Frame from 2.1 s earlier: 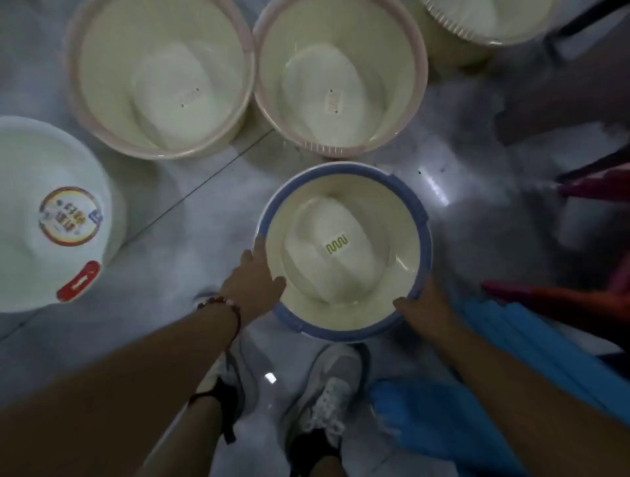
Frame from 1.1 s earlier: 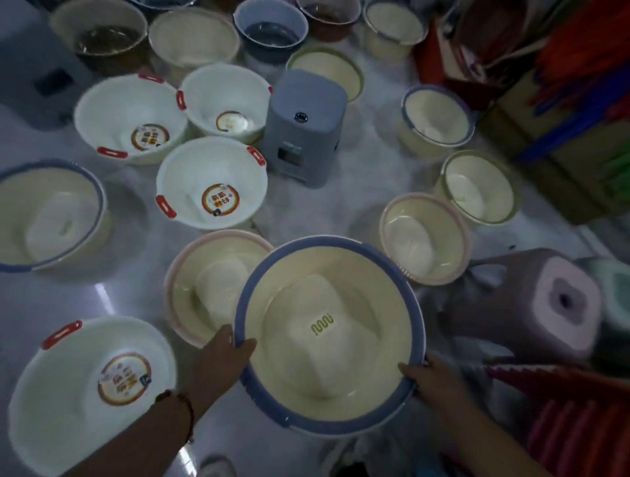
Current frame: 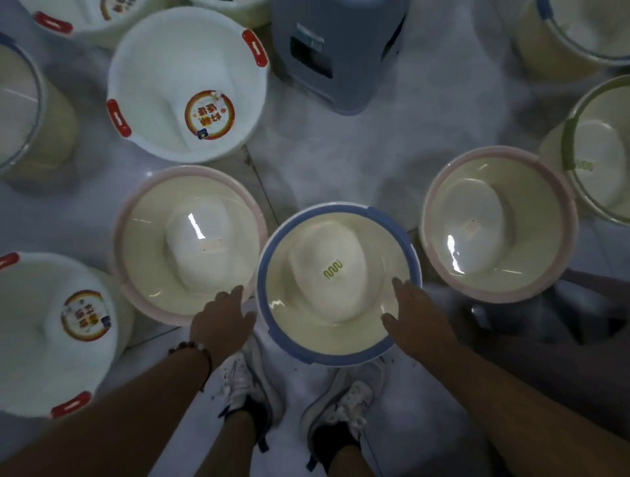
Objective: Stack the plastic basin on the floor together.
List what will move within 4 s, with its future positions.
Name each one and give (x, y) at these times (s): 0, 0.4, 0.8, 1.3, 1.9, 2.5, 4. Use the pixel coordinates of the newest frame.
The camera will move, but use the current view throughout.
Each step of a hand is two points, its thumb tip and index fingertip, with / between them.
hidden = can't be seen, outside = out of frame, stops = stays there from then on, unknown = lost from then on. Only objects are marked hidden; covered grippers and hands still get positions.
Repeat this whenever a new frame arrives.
cream basin with pink rim: (189, 244) (189, 244) (192, 246) (186, 243) (324, 273) (340, 285) (353, 271)
cream basin with pink rim: (498, 224) (498, 224) (498, 224) (498, 224) (498, 224) (498, 224) (490, 189)
left hand: (252, 310)/(236, 286) (185, 287)/(176, 248) (158, 295)/(124, 285) (133, 296)/(132, 298) (254, 316)/(242, 327) (314, 338)/(275, 340) (432, 215)/(418, 204)
right hand: (383, 316)/(394, 282) (263, 267)/(262, 226) (235, 240)/(255, 205) (238, 206)/(241, 188) (417, 283)/(419, 268) (451, 255)/(445, 238) (553, 231)/(583, 225)

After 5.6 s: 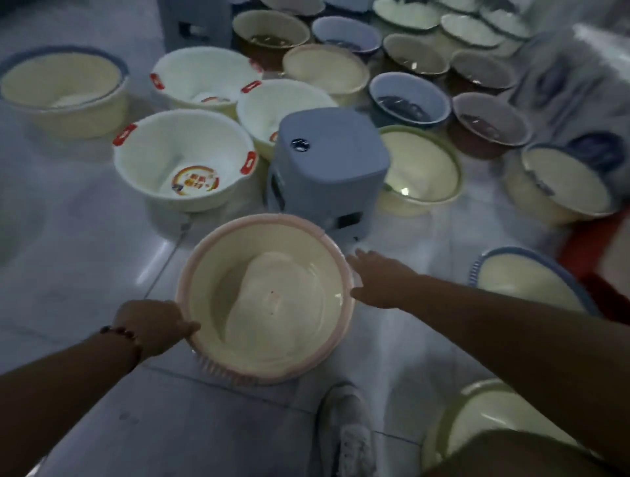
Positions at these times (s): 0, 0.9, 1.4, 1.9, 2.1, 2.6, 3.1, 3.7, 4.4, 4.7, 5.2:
cream basin with green rim: (492, 418) (560, 467) outside (627, 389) (546, 278) (275, 268) (288, 296) (372, 293) stops
cream basin with blue rim: (532, 285) (532, 285) (532, 285) (532, 285) (532, 285) (532, 285) (532, 285) (532, 285) (532, 285) (521, 311) (534, 311)
left hand: (202, 320)/(174, 315) (404, 337)/(406, 293) (407, 321)/(406, 274) (330, 292)/(318, 249) (281, 285)/(273, 251) (170, 294)/(165, 297) (223, 334)/(223, 325) (409, 274)/(397, 236) (504, 294)/(499, 262) (499, 298)/(490, 275) (489, 290)/(480, 265)

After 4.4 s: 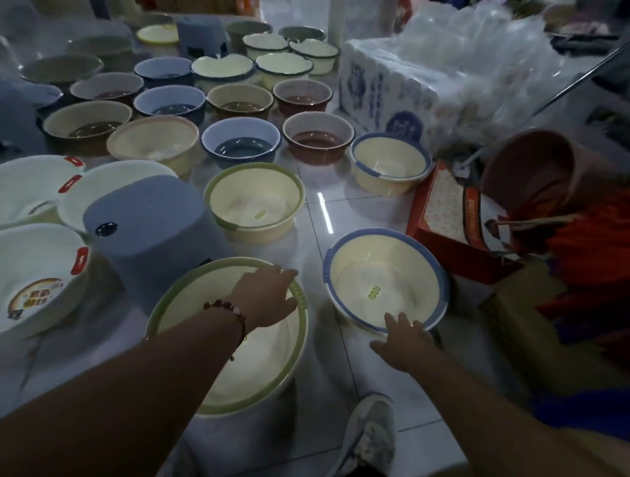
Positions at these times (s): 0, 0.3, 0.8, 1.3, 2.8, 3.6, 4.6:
cream basin with blue rim: (386, 280) (384, 280) (386, 278) (335, 244) (315, 280) (301, 242) (301, 242)
cream basin with green rim: (254, 201) (254, 201) (254, 201) (254, 201) (254, 201) (254, 201) (283, 180)
left hand: (298, 295)/(296, 267) (315, 295)/(310, 276) (304, 291)/(299, 270) (213, 300)/(202, 279) (260, 291)/(247, 267) (196, 177)/(196, 172) (226, 163)/(223, 160)
right hand: (370, 337)/(388, 309) (384, 317)/(408, 332) (388, 303)/(387, 308) (384, 271)/(389, 272) (370, 280)/(372, 283) (234, 192)/(248, 180) (279, 177)/(280, 179)

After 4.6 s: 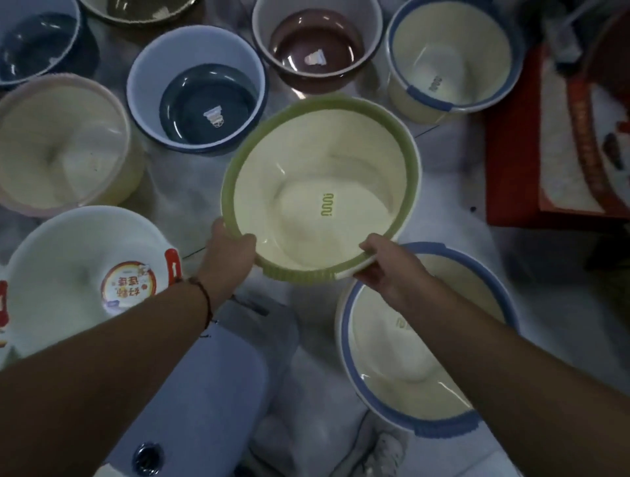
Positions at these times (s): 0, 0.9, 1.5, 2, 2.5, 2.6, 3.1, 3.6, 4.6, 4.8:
cream basin with green rim: (321, 189) (412, 346) (401, 282) (378, 222) (386, 220) stops
small cream basin with blue rim: (453, 54) (453, 54) (453, 54) (453, 54) (453, 54) (453, 54) (453, 54) (455, 60) (408, 166) (408, 169)
left hand: (249, 235)/(232, 216) (359, 321)/(367, 288) (349, 281)/(339, 259) (355, 218)/(337, 180) (382, 120)/(358, 99) (368, 97)/(350, 78) (370, 75)/(379, 65) (405, 81)/(417, 71) (343, 108)/(344, 90) (345, 110)/(346, 92)
right hand: (357, 246)/(355, 242) (499, 420)/(501, 412) (486, 325)/(492, 319) (485, 242)/(490, 226) outside outside (439, 93)/(454, 87) (456, 83)/(456, 92) (438, 245)/(444, 249) (441, 252)/(446, 256)

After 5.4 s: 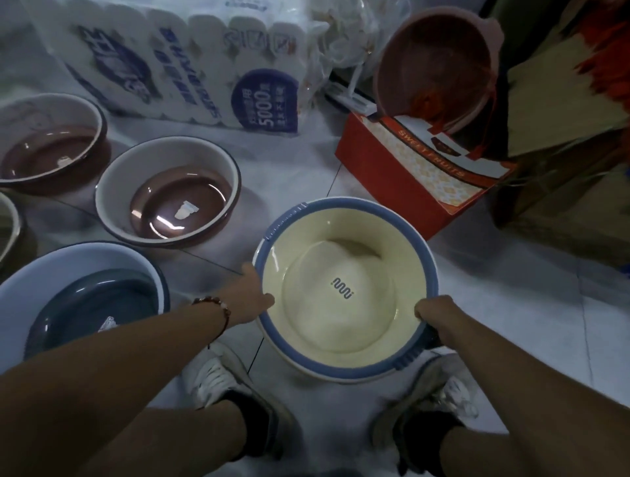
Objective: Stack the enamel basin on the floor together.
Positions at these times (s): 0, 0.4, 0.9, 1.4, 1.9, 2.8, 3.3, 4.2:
small cream basin with blue rim: (345, 288) (315, 228) (253, 229) hidden hidden hidden hidden hidden
left hand: (268, 296)/(254, 279) (255, 258)/(229, 249) outside unknown
right hand: (420, 316)/(425, 311) (381, 223)/(391, 222) outside outside outside unknown

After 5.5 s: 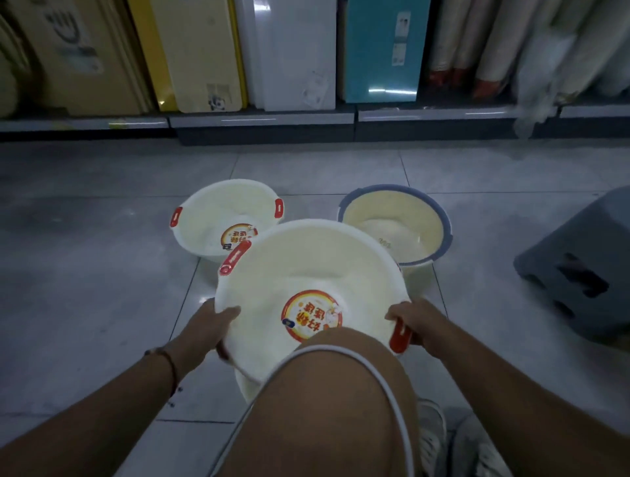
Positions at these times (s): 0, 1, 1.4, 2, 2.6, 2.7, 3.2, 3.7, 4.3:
white basin with red handles: (226, 216) (226, 216) (226, 216) (226, 216) (219, 215) (220, 216) (235, 215) (287, 219) (322, 314)
left hand: (238, 306)/(237, 303) (257, 298)/(244, 289) (225, 240)/(218, 207) (192, 267)/(194, 241) (220, 261)/(216, 251) (219, 250)/(217, 253) (199, 233)/(179, 222) (242, 218)/(239, 218) (281, 285)/(284, 260)
right hand: (386, 319)/(390, 312) (370, 299)/(381, 273) (300, 246)/(306, 210) (251, 257)/(255, 232) (243, 238)/(257, 233) (244, 235)/(261, 233) (263, 228)/(265, 229) (332, 253)/(338, 245) (387, 342)/(399, 332)

